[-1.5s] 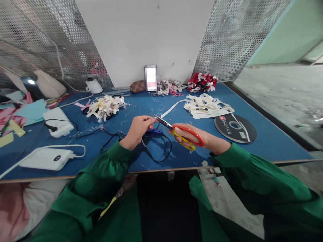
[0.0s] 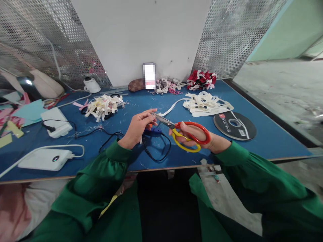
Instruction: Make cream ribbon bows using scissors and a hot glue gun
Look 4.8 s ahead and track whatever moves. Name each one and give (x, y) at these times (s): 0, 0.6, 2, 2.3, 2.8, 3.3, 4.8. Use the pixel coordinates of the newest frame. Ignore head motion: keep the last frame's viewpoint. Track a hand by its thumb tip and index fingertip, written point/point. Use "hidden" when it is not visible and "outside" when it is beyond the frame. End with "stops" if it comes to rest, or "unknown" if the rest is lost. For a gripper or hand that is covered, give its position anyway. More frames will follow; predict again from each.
scissors with red and yellow handles: (183, 132) (185, 134) (205, 125) stops
small cream ribbon bow: (154, 118) (157, 120) (152, 121) (140, 110) (123, 99) hidden hidden
cream ribbon strip: (169, 110) (169, 110) (169, 110) (168, 108) (172, 107) (205, 69) (143, 110)
left hand: (157, 116)/(157, 123) (158, 116)/(157, 121) (159, 110)/(161, 117) (147, 96)/(148, 99) (127, 81)/(127, 80) (153, 112)/(154, 112) (149, 115)/(148, 101)
right hand: (179, 122)/(173, 135) (185, 121)/(176, 136) (172, 116)/(167, 108) (174, 104)/(168, 105) (178, 104)/(172, 106) (211, 67)/(202, 65) (159, 112)/(160, 115)

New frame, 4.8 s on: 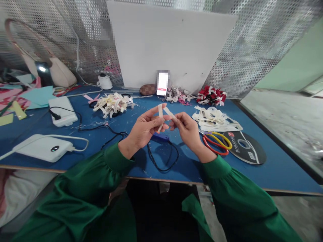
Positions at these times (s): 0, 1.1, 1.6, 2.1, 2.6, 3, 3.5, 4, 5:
cream ribbon strip: (164, 113) (168, 119) (173, 124) (174, 128) (172, 128) (173, 131) (164, 117) (165, 117) (167, 125)
left hand: (165, 119)/(165, 105) (167, 126)/(168, 111) (170, 132)/(174, 118) (172, 138)/(178, 124) (172, 137)/(178, 122) (172, 140)/(180, 126) (166, 120)/(168, 105) (166, 121)/(165, 105) (170, 133)/(172, 121)
right hand: (173, 119)/(173, 122) (171, 122)/(167, 126) (178, 118)/(172, 117) (181, 120)/(174, 114) (177, 121)/(172, 111) (178, 120)/(170, 118) (172, 123)/(166, 123) (170, 124)/(165, 128) (168, 127)/(165, 131)

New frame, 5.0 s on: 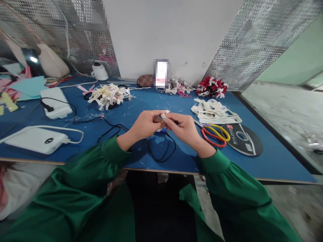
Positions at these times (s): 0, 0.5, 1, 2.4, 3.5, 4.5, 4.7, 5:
cream ribbon strip: (165, 116) (163, 121) (165, 122) (167, 119) (170, 123) (165, 116) stops
left hand: (168, 124)/(170, 113) (167, 126)/(170, 115) (170, 130)/(174, 117) (171, 126)/(174, 114) (172, 129)/(175, 116) (166, 120)/(170, 108) (166, 119)/(168, 106) (166, 118)/(167, 107)
right hand: (165, 119)/(162, 123) (164, 123)/(166, 127) (164, 122)/(164, 117) (165, 120)/(162, 119) (165, 121)/(165, 121) (166, 116)/(167, 117) (169, 115)/(170, 119) (174, 112)/(175, 117)

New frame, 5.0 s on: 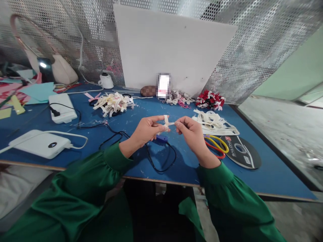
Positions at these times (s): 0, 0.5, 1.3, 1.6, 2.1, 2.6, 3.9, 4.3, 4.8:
cream ribbon strip: (168, 124) (169, 126) (172, 125) (173, 129) (170, 126) (170, 126) (170, 129) (166, 132) (168, 130)
left hand: (168, 128)/(169, 117) (169, 133)/(174, 124) (169, 135)/(175, 125) (175, 139)/(178, 127) (171, 132)/(174, 119) (171, 131)/(174, 119) (171, 130)/(174, 125) (164, 116)/(172, 124) (172, 123)/(172, 129)
right hand: (176, 122)/(176, 128) (168, 129)/(167, 133) (169, 129)/(174, 123) (170, 132)/(167, 121) (171, 128)/(168, 126) (166, 130)/(169, 134) (177, 122)/(180, 132) (169, 137)/(166, 133) (171, 125)/(175, 130)

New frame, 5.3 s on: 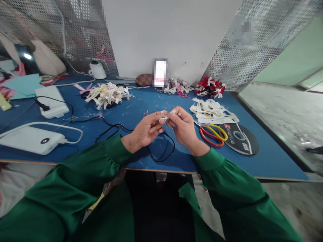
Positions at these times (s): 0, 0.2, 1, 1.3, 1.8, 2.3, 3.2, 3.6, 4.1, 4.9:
cream ribbon strip: (166, 118) (166, 119) (169, 120) (169, 120) (170, 122) (169, 121) (149, 95) (151, 99) (163, 105) (162, 116)
blue hot glue gun: hidden hidden hidden hidden hidden hidden (150, 125) (151, 117) (149, 114) (145, 108)
left hand: (165, 113)/(166, 115) (165, 112)/(164, 121) (169, 118)/(162, 125) (170, 119)/(166, 122) (172, 120)/(170, 126) (170, 124)/(167, 128) (150, 99)/(148, 102) (153, 101)/(150, 105) (164, 108)/(161, 112) (165, 119)/(163, 121)
right hand: (170, 113)/(174, 118) (171, 113)/(175, 119) (172, 113)/(179, 119) (170, 113)/(176, 120) (172, 113)/(178, 119) (169, 115)/(174, 120) (159, 131)/(159, 128) (154, 122)/(155, 120) (165, 107)/(162, 107) (164, 116)/(161, 118)

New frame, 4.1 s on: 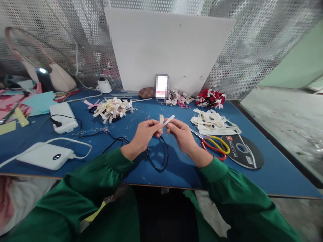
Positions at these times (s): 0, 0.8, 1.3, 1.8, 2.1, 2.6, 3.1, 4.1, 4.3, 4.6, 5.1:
cream ribbon strip: (164, 122) (164, 131) (163, 134) (163, 134) (163, 132) (163, 133) (163, 133) (164, 135) (164, 137) (164, 134) (165, 133)
left hand: (165, 125)/(162, 129) (166, 134)/(165, 136) (163, 136)/(164, 137) (162, 136)/(164, 137) (161, 135)/(163, 135) (161, 133)/(162, 134) (162, 135)/(163, 135) (162, 137)/(164, 139) (162, 137)/(164, 139) (164, 136)/(164, 133) (167, 134)/(164, 133)
right hand: (166, 124)/(164, 123) (165, 131)/(163, 134) (166, 132)/(164, 134) (167, 132)/(166, 133) (166, 132)/(166, 134) (166, 135)/(162, 133) (168, 133)/(163, 134) (164, 134)/(165, 137) (165, 136)/(166, 138) (166, 134)/(166, 135) (166, 133)/(166, 134)

